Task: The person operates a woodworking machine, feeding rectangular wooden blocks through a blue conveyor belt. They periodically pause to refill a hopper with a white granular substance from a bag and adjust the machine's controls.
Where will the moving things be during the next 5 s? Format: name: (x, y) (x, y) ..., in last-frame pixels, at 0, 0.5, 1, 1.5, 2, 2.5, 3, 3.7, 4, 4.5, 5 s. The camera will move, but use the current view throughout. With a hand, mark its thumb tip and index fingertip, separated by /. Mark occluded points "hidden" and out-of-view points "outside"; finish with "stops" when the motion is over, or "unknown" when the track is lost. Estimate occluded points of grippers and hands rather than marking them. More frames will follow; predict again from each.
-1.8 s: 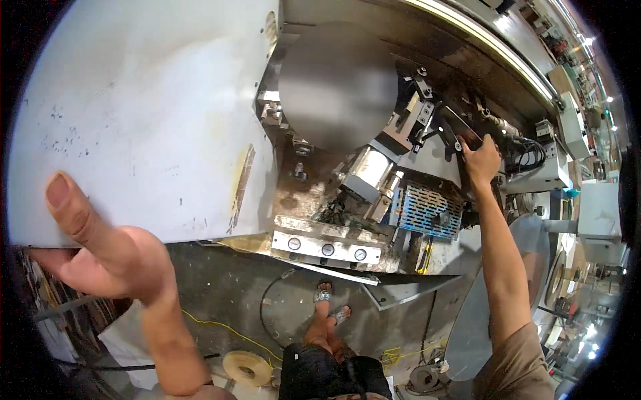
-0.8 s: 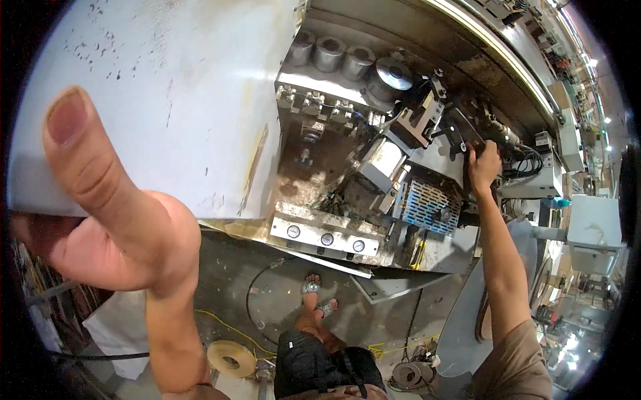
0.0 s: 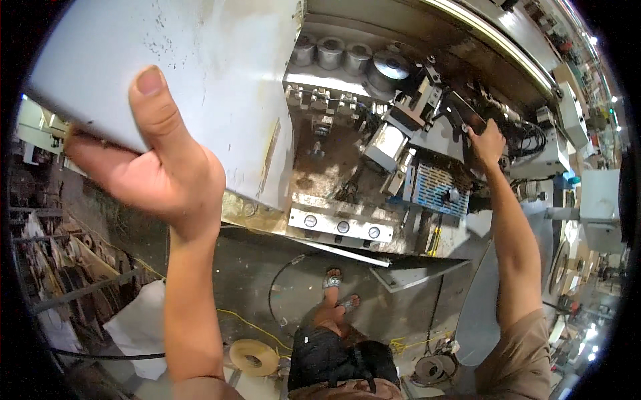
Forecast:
left hand: (150, 74)/(106, 74) (161, 61)/(126, 80) (451, 367)/(455, 355) (530, 384)/(536, 375) (562, 346)/(564, 338) (568, 333)/(570, 324) (600, 287)/(601, 282) (607, 253)/(608, 251) (606, 235)/(606, 232) (608, 216)/(608, 213) (610, 176)/(610, 174)
right hand: (468, 125)/(489, 124) (486, 308)/(492, 297) outside outside (510, 397)/(524, 376) (525, 382)/(532, 364) (562, 334)/(566, 320) (591, 283)/(593, 272) (589, 275)/(589, 266) (595, 249)/(594, 243) (603, 196)/(601, 190)

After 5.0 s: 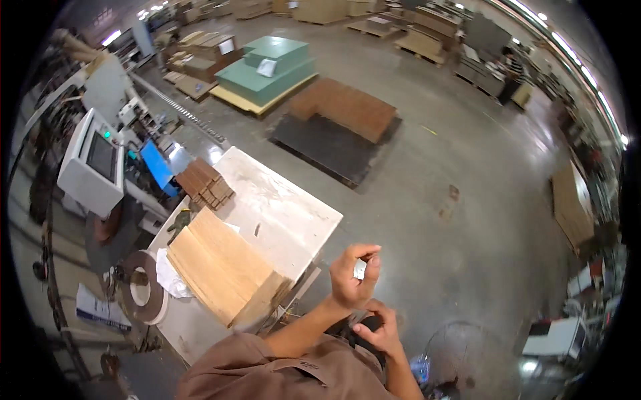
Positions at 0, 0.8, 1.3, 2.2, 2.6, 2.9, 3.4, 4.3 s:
small stack of brown wooden boards: hidden (219, 191) (219, 191) (219, 191) (222, 192) (226, 192) (211, 162) (177, 158)
left hand: (376, 257)/(375, 247) (301, 179)/(294, 180) (264, 210)/(258, 219) (272, 215)/(268, 230) (245, 205)/(245, 218) (239, 205)/(241, 217) (225, 167)/(224, 177) (177, 156)/(167, 158)
right hand: (352, 327)/(358, 307) (398, 103)/(386, 108) (334, 30)/(330, 31) (198, 119)/(195, 134) (209, 174)/(214, 189) (212, 181)/(223, 198) (199, 155)/(201, 171) (122, 109)/(114, 106)

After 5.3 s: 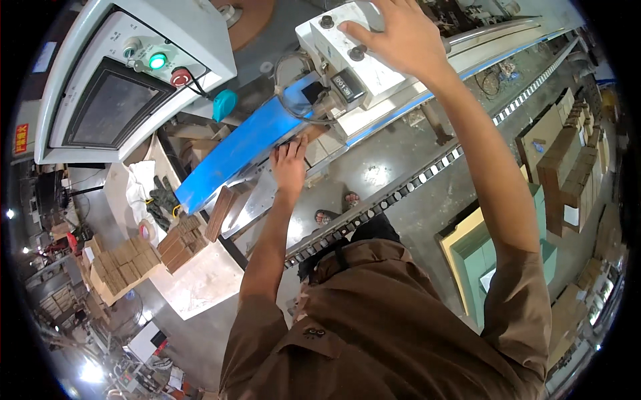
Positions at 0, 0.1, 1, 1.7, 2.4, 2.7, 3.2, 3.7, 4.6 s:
left hand: (298, 156)/(304, 138) (300, 154)/(306, 135) (324, 197)/(323, 195) (335, 287)/(330, 294) (321, 305)/(322, 308) (323, 309)/(324, 310) (320, 282)/(322, 279) (361, 268)/(367, 264) (324, 292)/(323, 289)
right hand: (352, 24)/outside (350, 24)/outside (351, 26)/outside (363, 253)/(363, 252) (367, 267)/(360, 267) (373, 262)/(373, 257) (400, 246)/(401, 245) (399, 252)/(395, 245) (365, 226)/(367, 230)

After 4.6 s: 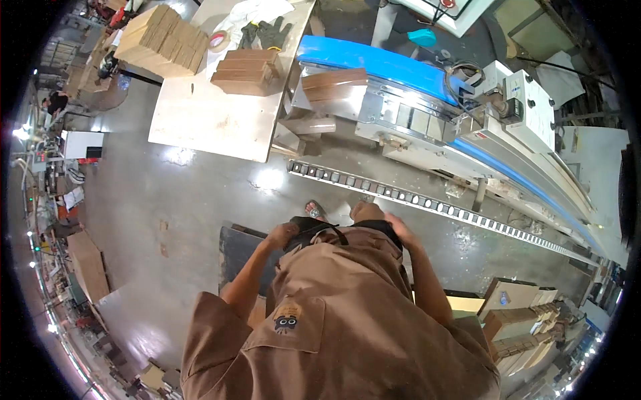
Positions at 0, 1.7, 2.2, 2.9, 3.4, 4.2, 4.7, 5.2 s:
brown wooden board: hidden hidden (332, 81) (415, 115) (428, 122) hidden hidden hidden
brown wooden board: hidden hidden hidden hidden hidden (342, 83) (371, 94) (418, 114)
left hand: (295, 233)/(296, 231) (322, 138)/(323, 130) (327, 86)/(330, 68) (402, 118)/(413, 111) (409, 124)/(422, 121) (333, 94)/(334, 76) (355, 101)/(364, 84) (403, 117)/(417, 111)
right hand: (387, 211)/(377, 219) (443, 188)/(445, 191) (443, 188)/(443, 193) (441, 188)/(442, 195) (440, 191)/(441, 195) (538, 102)/(553, 99) (532, 82)/(541, 96) (526, 82)/(535, 92)

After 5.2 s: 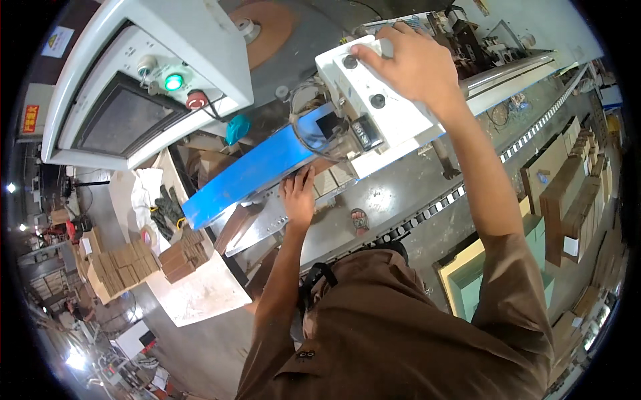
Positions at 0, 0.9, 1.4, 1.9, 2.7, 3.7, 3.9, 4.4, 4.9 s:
brown wooden board: hidden hidden (237, 222) (309, 177) (309, 169) hidden hidden hidden hidden
brown wooden board: hidden hidden hidden hidden hidden hidden hidden (236, 226) (315, 168)
left hand: (306, 184)/(311, 168) (318, 176)/(314, 172) (239, 236)/(229, 223) (300, 192)/(304, 175) (300, 189)/(308, 170) (262, 219)/(251, 215) (247, 235)/(236, 224) (247, 230)/(235, 215) (310, 180)/(307, 166)

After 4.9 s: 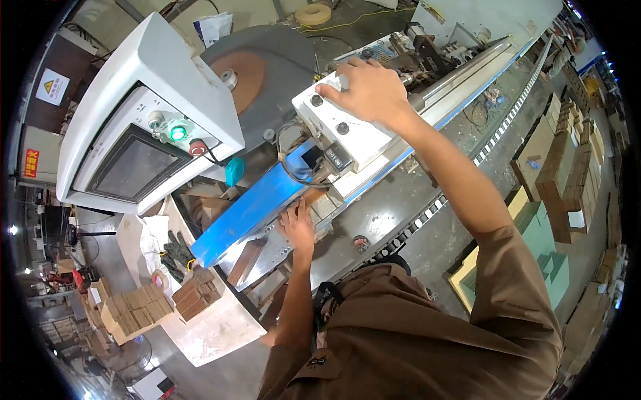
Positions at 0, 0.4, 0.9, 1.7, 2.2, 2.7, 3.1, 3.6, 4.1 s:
brown wooden board: (309, 199) (311, 199) (325, 187) hidden hidden hidden hidden hidden hidden
brown wooden board: hidden hidden hidden (247, 255) (309, 197) (311, 200) (325, 186) hidden hidden
brown wooden board: hidden hidden hidden hidden hidden hidden hidden (249, 255) (262, 244)
left hand: (306, 211)/(301, 199) (303, 219)/(305, 200) (324, 195)/(319, 189) (250, 264)/(241, 253) (304, 210)/(300, 196) (306, 216)/(308, 198) (325, 197)/(325, 194) (254, 265)/(243, 256) (262, 256)/(257, 242)

